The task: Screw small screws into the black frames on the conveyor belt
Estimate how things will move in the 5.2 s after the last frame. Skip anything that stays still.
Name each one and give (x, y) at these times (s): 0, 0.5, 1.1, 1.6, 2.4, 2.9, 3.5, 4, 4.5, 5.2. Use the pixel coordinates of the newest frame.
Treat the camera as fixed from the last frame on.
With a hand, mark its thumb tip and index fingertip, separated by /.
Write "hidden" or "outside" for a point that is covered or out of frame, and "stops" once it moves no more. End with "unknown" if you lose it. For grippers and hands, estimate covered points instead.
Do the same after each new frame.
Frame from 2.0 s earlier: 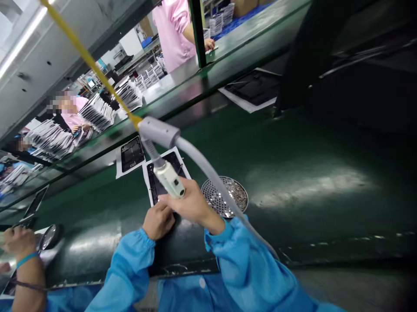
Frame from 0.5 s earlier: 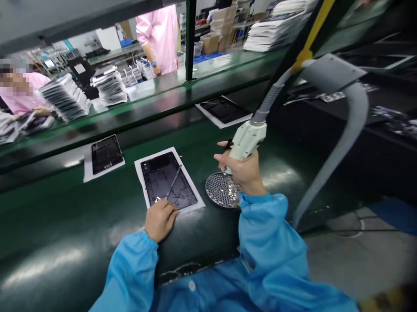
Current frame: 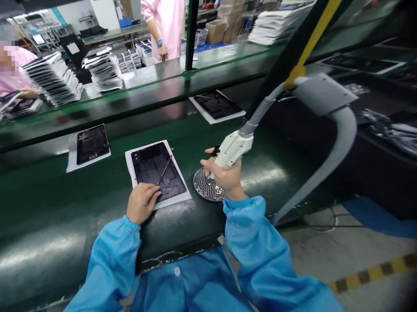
white electric screwdriver: (232, 150) (225, 149) (222, 149) (220, 147) (231, 149) (234, 149) (233, 150) (219, 150) (182, 162) (224, 145)
left hand: (159, 192)/(161, 188) (152, 194)/(152, 188) (151, 190)/(148, 192) (164, 176)/(161, 178) (166, 193)/(164, 194) (167, 193)/(166, 194) (168, 195)/(164, 196) (167, 198)/(169, 197) (168, 197)/(174, 194) (167, 196)/(172, 193)
right hand: (202, 159)/(207, 152) (198, 159)/(203, 153) (197, 159)/(201, 154) (196, 159)/(200, 156) (199, 162)/(204, 155) (199, 162)/(205, 157) (198, 163)/(205, 155) (182, 167)/(187, 157) (159, 176)/(162, 168) (188, 160)/(193, 155)

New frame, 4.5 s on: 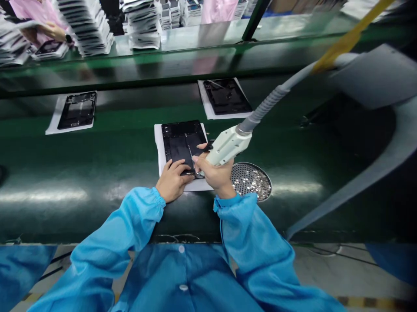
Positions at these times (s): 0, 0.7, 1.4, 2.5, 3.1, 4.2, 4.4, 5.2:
white electric screwdriver: (228, 146) (302, 136) (286, 143) (225, 137) (217, 144) (290, 149) (285, 150) (225, 145)
left hand: (189, 180)/(195, 178) (188, 179)/(194, 178) (186, 177)/(184, 172) (190, 179)/(189, 174) (192, 180)/(191, 175) (187, 177)/(186, 172) (187, 177)/(185, 171) (195, 188)/(189, 168)
right hand: (193, 156)/(199, 147) (235, 146)/(245, 142) (237, 150)/(244, 141) (192, 148)/(197, 141) (186, 154)/(191, 148) (239, 154)/(248, 146) (237, 155)/(245, 148) (189, 155)/(193, 148)

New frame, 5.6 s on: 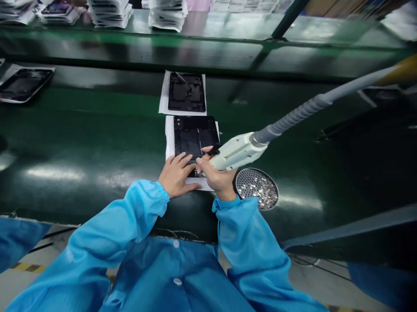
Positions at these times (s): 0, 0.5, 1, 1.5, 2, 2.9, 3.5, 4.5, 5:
white electric screwdriver: (238, 152) (229, 147) (281, 140) (270, 146) (219, 154) (222, 151) (316, 144) (314, 156) (309, 156)
black tablet frame on white sheet: (195, 143) (193, 142) (195, 151) (194, 152) (197, 128) (201, 92) stops
black tablet frame on white sheet: (186, 92) (186, 92) (186, 92) (186, 92) (186, 92) (183, 71) (212, 151) (211, 158) (224, 156)
left hand: (200, 187)/(197, 165) (198, 184)/(196, 164) (191, 184)/(189, 168) (170, 157)/(161, 161) unknown
right hand: (198, 157)/(203, 150) (194, 157)/(199, 150) (231, 147)/(239, 139) (227, 151)/(232, 146) (209, 158)/(210, 158) (207, 159)/(209, 155) (344, 160)/(272, 131) (336, 168)/(272, 146) (333, 170)/(267, 148)

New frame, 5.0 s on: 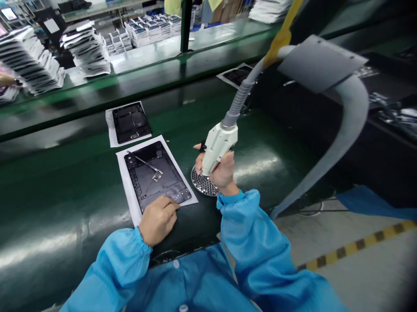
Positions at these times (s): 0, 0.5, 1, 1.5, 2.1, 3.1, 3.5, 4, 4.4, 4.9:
white electric screwdriver: (218, 146) (210, 149) (218, 150) (226, 142) (222, 142) (224, 142) (229, 142) (239, 141) (190, 149) (188, 156)
black tablet frame on white sheet: (156, 175) (160, 172) (156, 173) (156, 173) (159, 178) (165, 175) (163, 177) (158, 175) (147, 167) (144, 167)
left hand: (174, 208)/(181, 207) (173, 207)/(180, 206) (199, 184)/(195, 186) (204, 189)/(203, 188) (152, 176)/(152, 176) (166, 195)/(163, 197) (167, 202)/(164, 203) (166, 207)/(170, 202) (168, 192)/(173, 186) (171, 193)/(176, 186)
right hand: (231, 153)/(196, 149) (220, 154)/(191, 152) (188, 172)/(191, 151) (195, 156)/(199, 149) (192, 156)/(198, 149) (193, 159)/(198, 152) (191, 161)/(198, 153) (193, 160)/(201, 151) (161, 166)/(165, 159) (160, 171)/(164, 163)

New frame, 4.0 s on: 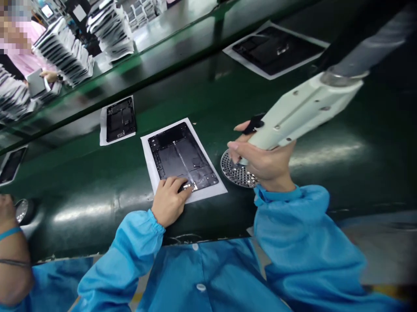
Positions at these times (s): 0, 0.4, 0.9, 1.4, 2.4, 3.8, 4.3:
white electric screwdriver: (301, 113) (222, 129) (218, 137) (247, 118) (304, 108) (210, 139) (242, 124)
black tablet frame on white sheet: (182, 159) (170, 149) (166, 150) (168, 149) (174, 146) (163, 151) (169, 161)
left hand: (189, 192)/(193, 187) (191, 178)/(197, 171) (194, 178)/(200, 172) (191, 178)/(197, 172) (189, 176)/(191, 169) (195, 178)/(194, 169) (187, 191)/(190, 178)
right hand: (224, 142)/(236, 131) (185, 149)/(190, 141) (183, 155)/(189, 146) (198, 144)/(204, 135) (239, 134)/(249, 123) (179, 159)/(181, 150) (195, 148)/(199, 135)

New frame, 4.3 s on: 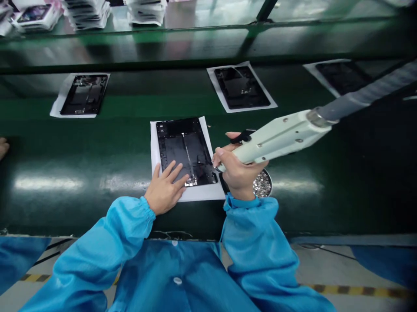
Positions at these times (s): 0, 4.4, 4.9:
black tablet frame on white sheet: (186, 153) (94, 94) (94, 94)
left hand: (184, 187)/(189, 176) (214, 164)/(217, 162) (216, 165)/(217, 162)

